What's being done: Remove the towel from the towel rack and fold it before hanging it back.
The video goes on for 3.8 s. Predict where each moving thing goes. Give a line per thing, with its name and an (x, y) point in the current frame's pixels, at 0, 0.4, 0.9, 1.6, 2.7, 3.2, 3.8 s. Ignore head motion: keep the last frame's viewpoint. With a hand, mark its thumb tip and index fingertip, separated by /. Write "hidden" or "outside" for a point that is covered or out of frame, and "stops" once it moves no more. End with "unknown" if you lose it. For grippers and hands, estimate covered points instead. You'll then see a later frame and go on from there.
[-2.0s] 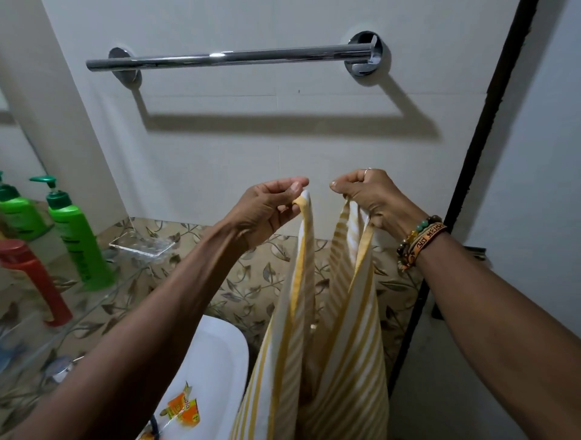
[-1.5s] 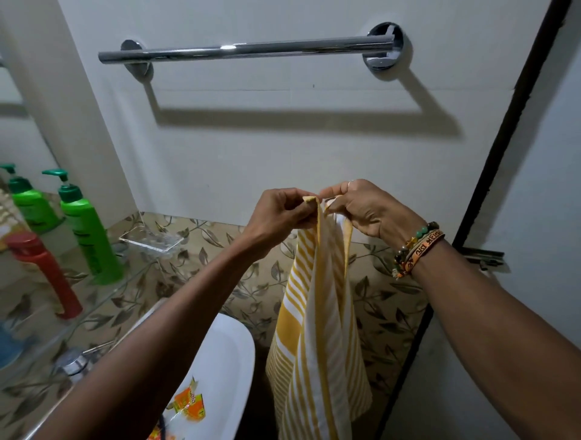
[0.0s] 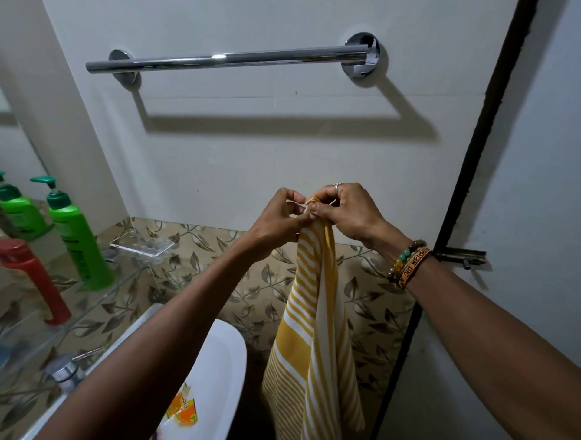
yellow and white striped towel: (313, 331) (309, 327) (311, 314) (329, 326) (301, 339) (324, 350) (345, 334)
left hand: (316, 213)/(305, 203) (307, 239)/(300, 246) (297, 239)/(286, 248) (288, 252)/(277, 263) (287, 247)/(287, 257) (274, 273)/(267, 281) (282, 260)/(272, 268)
right hand: (309, 205)/(305, 206) (332, 193)/(327, 191) (360, 184)/(355, 186) (389, 176)/(384, 179) (310, 219)/(301, 218) (358, 212)/(345, 208) (373, 210)/(361, 203)

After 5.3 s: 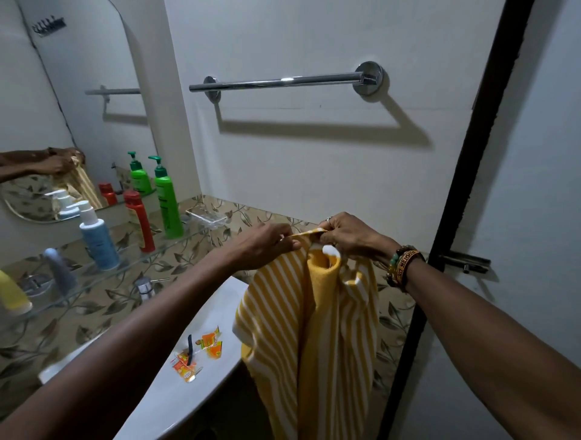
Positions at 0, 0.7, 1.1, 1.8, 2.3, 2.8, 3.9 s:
yellow and white striped towel: (313, 331) (323, 331) (313, 330) (348, 322) (347, 317) (324, 317) (324, 318)
left hand: (300, 240)/(286, 245) (291, 245)/(288, 248) (305, 233)/(294, 235) (267, 256)/(255, 247) (280, 255)/(271, 262) (274, 215)/(263, 197) (317, 199)/(320, 197)
right hand: (321, 240)/(319, 250) (312, 247)/(303, 238) (314, 242)/(321, 249) (342, 236)/(342, 244) (349, 231)/(348, 236) (346, 234)/(343, 236) (307, 219)/(306, 215)

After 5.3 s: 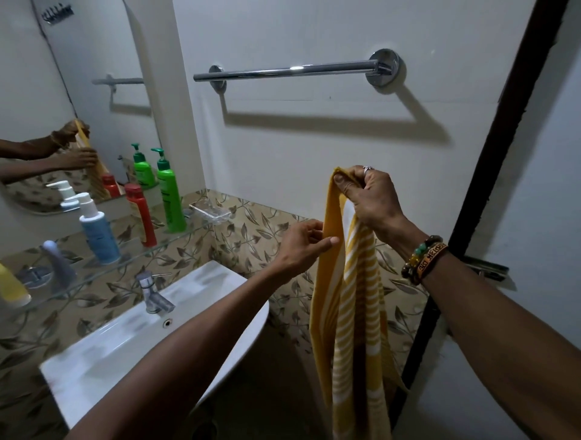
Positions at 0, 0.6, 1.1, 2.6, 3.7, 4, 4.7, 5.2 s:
yellow and white striped towel: (352, 313) (338, 291) (318, 319) (330, 305) (329, 327) (332, 323) (329, 292) (339, 291)
left hand: (338, 239)/(333, 233) (285, 262)/(290, 269) (315, 227)/(319, 229) (231, 248)/(239, 247) (322, 236)/(323, 230) (316, 229)/(312, 230) (288, 218)/(289, 224) (303, 204)/(303, 206)
right hand: (335, 174)/(333, 179) (399, 147)/(401, 166) (305, 242)/(308, 225) (389, 201)/(391, 203) (324, 226)/(326, 237) (328, 218)/(330, 232) (359, 191)/(355, 205) (383, 185)/(375, 187)

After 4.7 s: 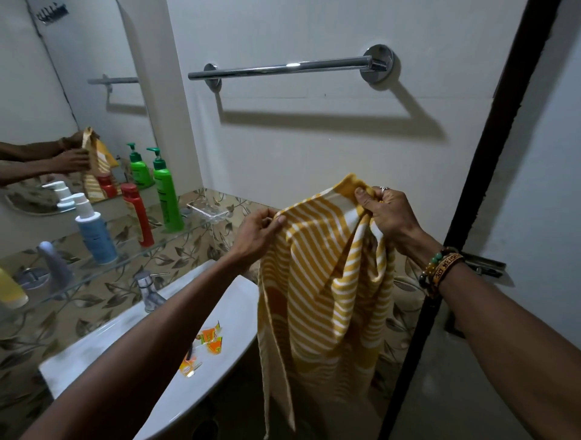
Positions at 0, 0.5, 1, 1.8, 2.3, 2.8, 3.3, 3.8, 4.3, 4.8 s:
yellow and white striped towel: (325, 290) (334, 289) (322, 299) (337, 337) (341, 329) (347, 315) (357, 314) (331, 346) (353, 320) (355, 309)
left hand: (283, 216)/(285, 223) (298, 203)/(298, 205) (289, 232)/(284, 232) (329, 229)/(327, 231) (310, 263)/(304, 253) (298, 288)/(286, 268) (284, 272)/(279, 256) (335, 259)/(332, 259) (281, 270)/(290, 268) (270, 247)/(264, 239)
right hand: (354, 189)/(351, 203) (379, 183)/(370, 185) (402, 188)/(390, 177) (319, 245)/(319, 227) (343, 225)/(342, 220) (369, 213)/(370, 208) (388, 197)/(393, 195) (327, 275)/(324, 264) (350, 249)/(357, 250) (363, 243)/(372, 244)

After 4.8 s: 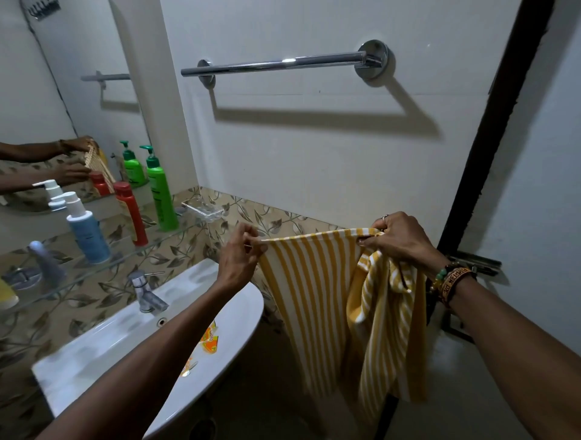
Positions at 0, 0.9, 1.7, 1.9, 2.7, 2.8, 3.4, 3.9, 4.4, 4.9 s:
yellow and white striped towel: (350, 308) (356, 307) (337, 315) (336, 314) (316, 318) (312, 319) (329, 338) (315, 339) (327, 343) (343, 346)
left hand: (264, 246)/(257, 237) (265, 253)/(270, 247) (219, 206)/(222, 205) (221, 205)/(224, 206) (306, 208)/(317, 210) (305, 208)/(315, 207) (244, 212)/(254, 208) (282, 228)/(286, 225) (324, 246)/(325, 235) (310, 231)/(316, 225)
right hand: (358, 242)/(367, 242) (362, 232)/(364, 230) (414, 248)/(427, 243) (410, 239)/(425, 238) (301, 255)/(305, 233) (296, 256)/(303, 249) (351, 238)/(363, 238) (352, 223)/(356, 217) (330, 232)/(329, 226) (354, 202)/(355, 207)

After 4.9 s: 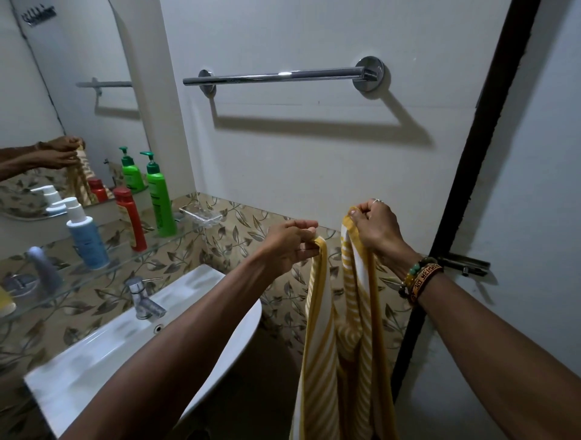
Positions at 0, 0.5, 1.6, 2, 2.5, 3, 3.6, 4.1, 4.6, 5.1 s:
yellow and white striped towel: (345, 345) (313, 315) (322, 320) (334, 297) (335, 308) (322, 304) (310, 308) (306, 304) (320, 289) (316, 259)
left hand: (312, 234)/(317, 229) (322, 232)/(326, 221) (331, 241)/(322, 235) (299, 274)/(295, 272) (257, 276)/(261, 267) (250, 202)/(252, 201) (247, 204)/(244, 207) (240, 196)/(238, 200) (249, 176)/(251, 186) (260, 173)/(260, 173)
right hand: (354, 207)/(354, 212) (332, 217)/(330, 213) (336, 219)/(329, 222) (379, 195)/(373, 192) (396, 201)/(392, 198) (415, 194)/(413, 192) (401, 219)/(403, 210) (410, 208)/(427, 202) (424, 181)/(428, 181) (417, 178)/(418, 176)

